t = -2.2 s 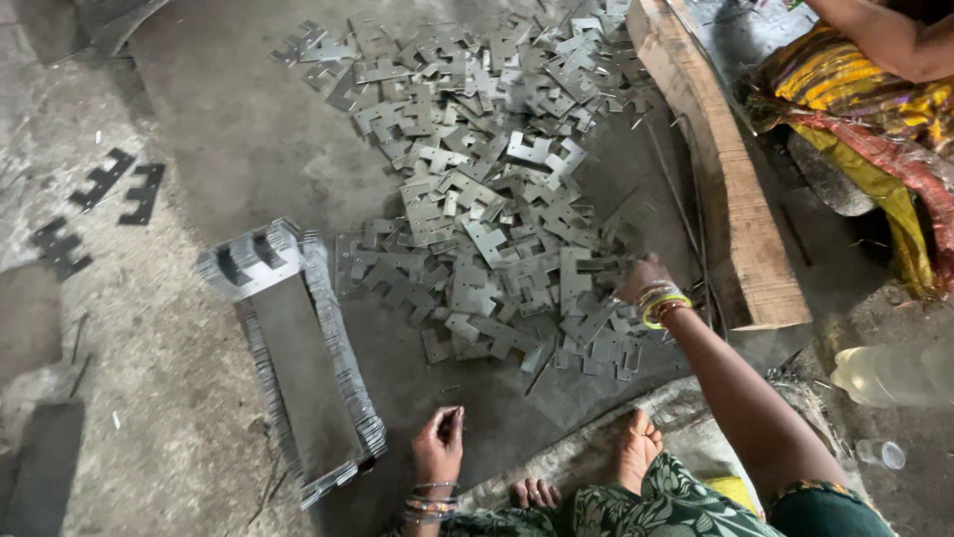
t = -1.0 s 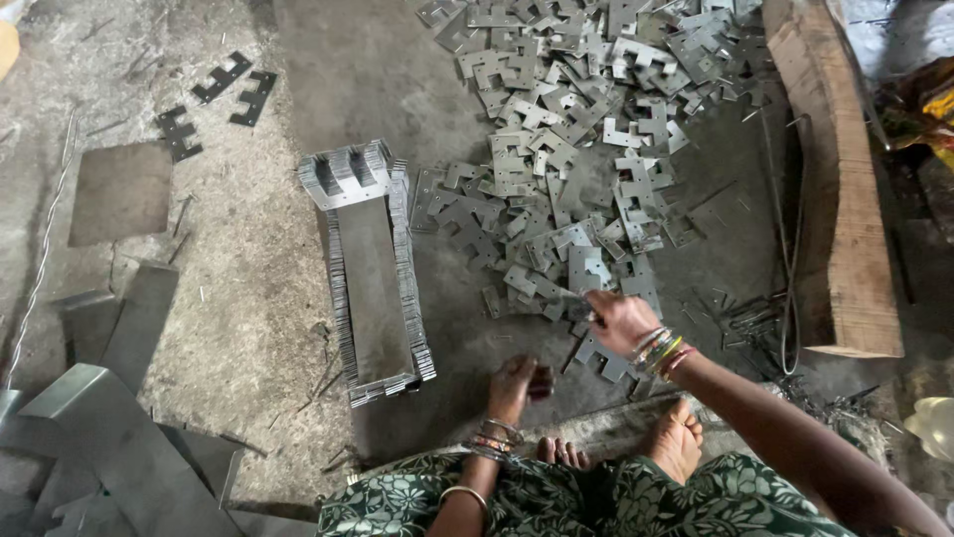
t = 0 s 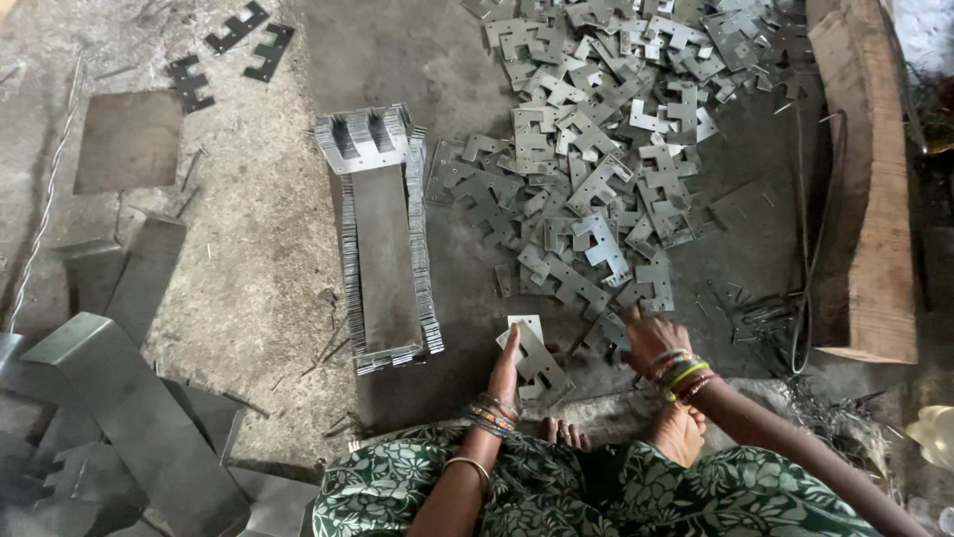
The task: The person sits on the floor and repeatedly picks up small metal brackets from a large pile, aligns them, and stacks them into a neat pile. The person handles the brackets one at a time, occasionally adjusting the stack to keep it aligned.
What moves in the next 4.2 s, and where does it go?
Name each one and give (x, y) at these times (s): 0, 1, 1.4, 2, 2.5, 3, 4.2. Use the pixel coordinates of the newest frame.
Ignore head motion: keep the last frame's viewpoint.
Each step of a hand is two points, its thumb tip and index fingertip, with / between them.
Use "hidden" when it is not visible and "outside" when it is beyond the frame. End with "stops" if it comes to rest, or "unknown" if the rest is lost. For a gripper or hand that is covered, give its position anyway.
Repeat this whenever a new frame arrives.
left hand: (511, 328)/(536, 328) (532, 328)/(540, 324) (491, 336)/(537, 343) (491, 333)/(531, 334) (493, 331)/(539, 346) (495, 329)/(543, 336) (512, 354)/(526, 347)
right hand: (615, 341)/(626, 297) (612, 337)/(613, 309) (584, 303)/(580, 256) (587, 286)/(594, 264) (596, 263)/(624, 226) (570, 304)/(561, 268) (632, 201)/(595, 198)

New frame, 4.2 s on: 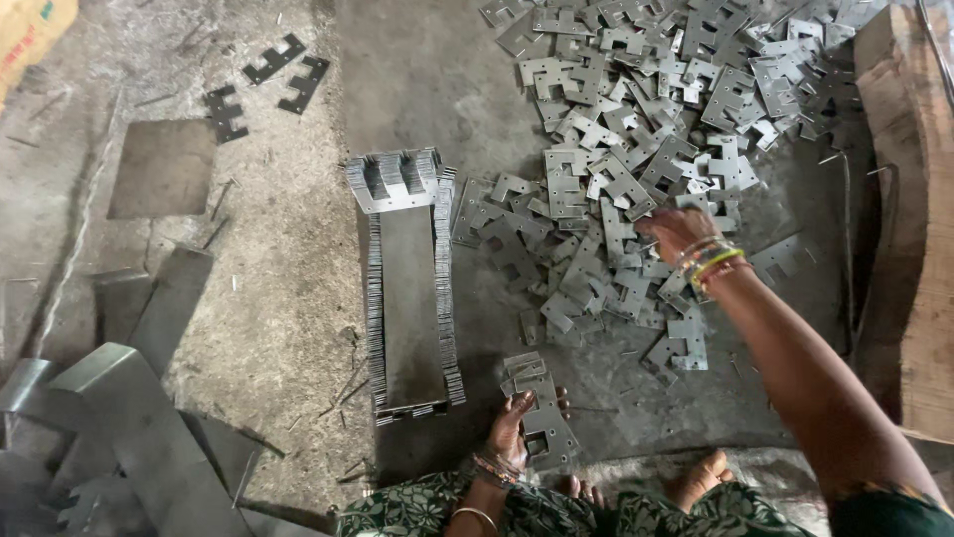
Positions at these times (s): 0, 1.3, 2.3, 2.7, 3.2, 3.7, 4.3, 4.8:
first bunch of E-shaped metal plates: (538, 410) (543, 392) (539, 393) (561, 386) (540, 391) (543, 393) (549, 403) (548, 393)
left hand: (531, 396)/(546, 388) (535, 377)/(540, 371) (517, 364)/(560, 375) (533, 370)/(547, 363) (519, 359)/(565, 369) (514, 367)/(552, 372) (534, 369)/(563, 367) (521, 360)/(531, 348)
right hand: (662, 244)/(624, 238) (623, 311)/(604, 288) (621, 309)/(596, 297) (601, 316)/(593, 295) (588, 283)/(586, 274) (607, 313)/(581, 299) (603, 301)/(586, 281) (619, 332)/(594, 316)

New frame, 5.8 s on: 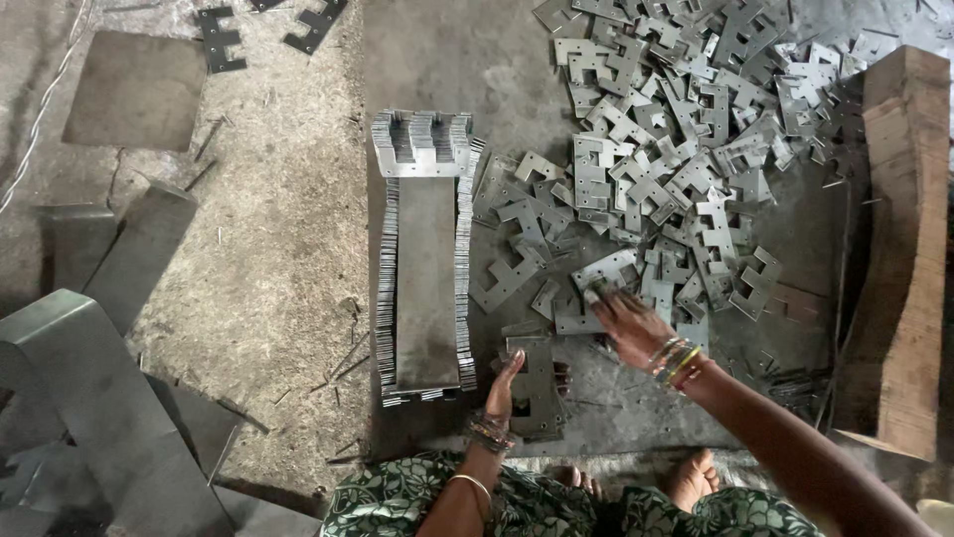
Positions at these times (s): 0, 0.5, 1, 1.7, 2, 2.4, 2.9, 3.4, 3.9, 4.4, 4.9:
E-shaped metal plate: hidden hidden hidden hidden hidden hidden (643, 206) (619, 257) stops
left hand: (518, 350)/(537, 346) (507, 345)/(532, 340) (503, 349)/(528, 343) (513, 357)/(541, 354) (504, 352)/(541, 355) (501, 356)/(529, 351) (506, 353)/(521, 342) (501, 356)/(526, 356) (508, 357)/(539, 360) (509, 356)/(517, 349) (496, 348)/(509, 334)
right hand: (622, 326)/(587, 291) (584, 327)/(572, 307) (584, 320)/(574, 292) (632, 299)/(605, 265) (631, 286)/(588, 260) (629, 298)/(593, 267) (629, 308)/(592, 273) (589, 307)/(568, 280) (583, 334)/(560, 297) (585, 333)/(558, 285) (576, 360)/(580, 312)

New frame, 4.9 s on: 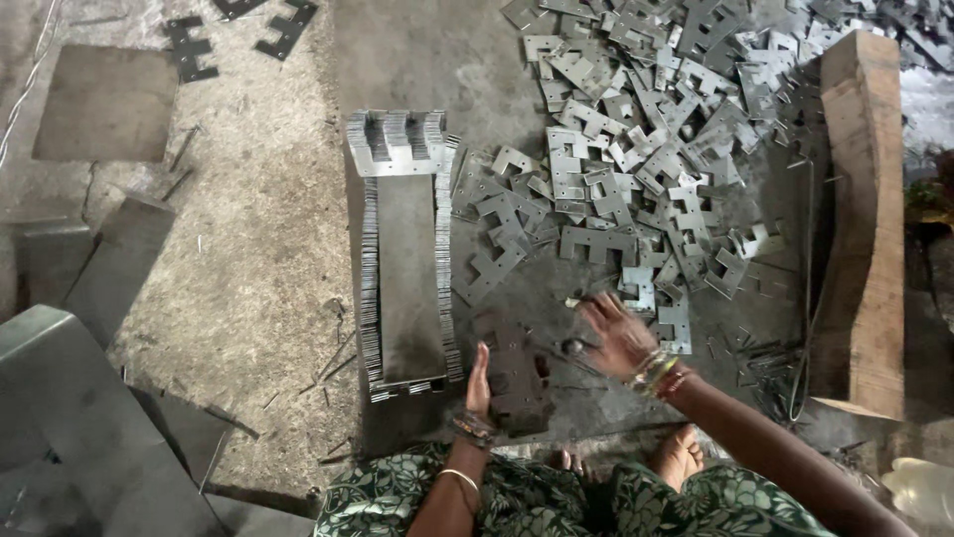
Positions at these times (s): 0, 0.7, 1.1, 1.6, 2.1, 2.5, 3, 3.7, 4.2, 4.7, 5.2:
first bunch of E-shaped metal plates: (513, 373) (504, 379) (507, 380) (544, 361) (558, 362) (562, 356) (556, 337) (410, 155) (408, 153) (399, 149) (399, 149)
E-shaped metal plate: hidden hidden hidden hidden hidden hidden hidden hidden hidden (673, 413) (647, 409)
left hand: (485, 344)/(497, 329) (497, 367)/(506, 359) (504, 363)/(504, 351) (569, 353)/(566, 345) (509, 322)/(517, 309) (545, 326)/(534, 301) (468, 366)/(432, 352) (465, 368)/(451, 382) (464, 366)/(451, 378) (457, 365)/(429, 364) (428, 358)/(406, 355)
right hand: (563, 349)/(565, 302) (671, 376)/(656, 355) (602, 377)/(579, 366) (599, 391)/(615, 333) (570, 365)/(581, 320) (565, 375)/(568, 325) (576, 350)/(572, 314) (434, 215)/(421, 175) (432, 188)/(414, 132) (609, 248)/(616, 209) (663, 407)/(658, 368)

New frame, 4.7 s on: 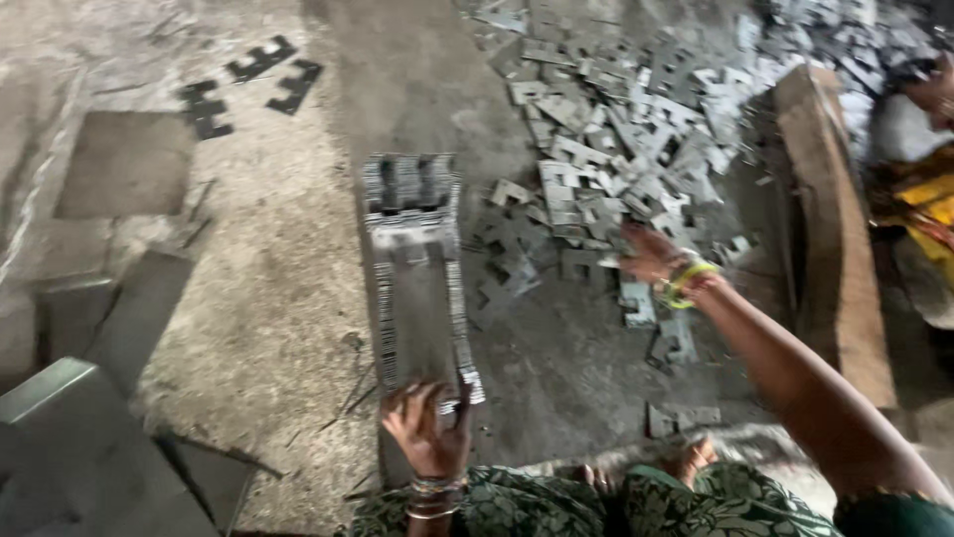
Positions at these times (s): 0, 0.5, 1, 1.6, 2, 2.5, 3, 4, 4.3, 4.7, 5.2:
E-shaped metal plate: (681, 418) (655, 420) (633, 383) (628, 375) (640, 382) hidden hidden hidden hidden hidden hidden
left hand: (471, 388)/(444, 389) (442, 383)/(422, 381) (548, 413)/(541, 407) (556, 394)/(554, 402) (552, 381)/(553, 393) (541, 358)/(562, 375) (543, 363)/(553, 366) (532, 356)/(558, 361) (533, 356)/(563, 361) (542, 367)/(563, 366) (547, 368)/(554, 360)
right hand: (604, 268)/(607, 231) (670, 419)/(660, 381) (636, 377)/(629, 358) (617, 401)/(622, 354) (616, 386)/(618, 361) (637, 319)/(642, 275) (632, 299)/(648, 265) (633, 348)/(640, 317) (639, 353)/(640, 314) (640, 359)/(639, 331) (635, 357)/(634, 328)

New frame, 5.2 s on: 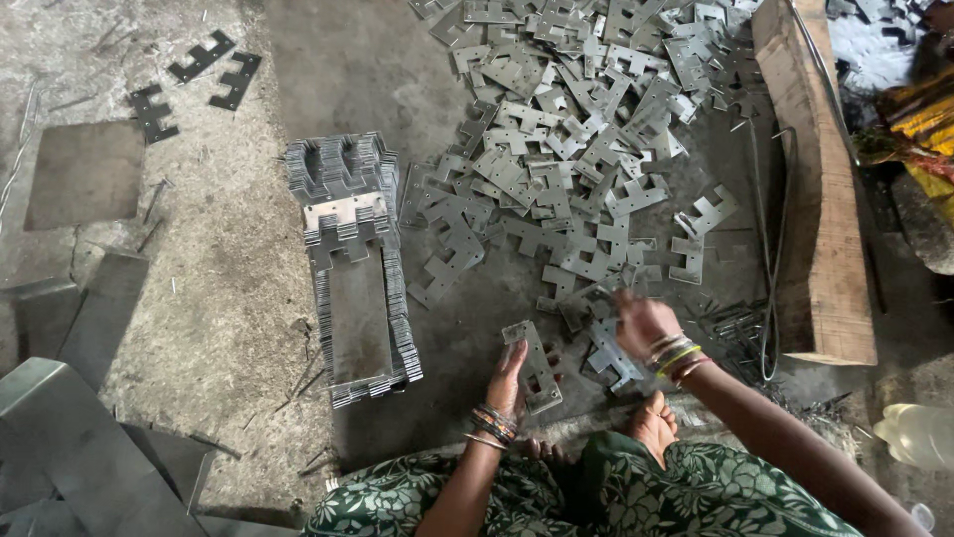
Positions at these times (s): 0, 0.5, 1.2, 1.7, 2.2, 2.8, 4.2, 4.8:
second bunch of E-shaped metal plates: (532, 365) (528, 372) (529, 367) (533, 369) (531, 375) (506, 382) stops
left hand: (519, 343)/(532, 335) (520, 347)/(532, 345) (510, 343)/(523, 330) (493, 339)/(530, 342) (491, 341)/(528, 339) (478, 349)/(518, 353) (497, 359)/(502, 353) (495, 360)/(511, 358)
right hand: (613, 327)/(612, 297) (614, 316)/(584, 292) (611, 351)/(602, 328) (629, 364)/(596, 344) (578, 294)/(564, 265) (542, 275)/(527, 251) (548, 294)/(543, 268) (562, 271)/(585, 253)

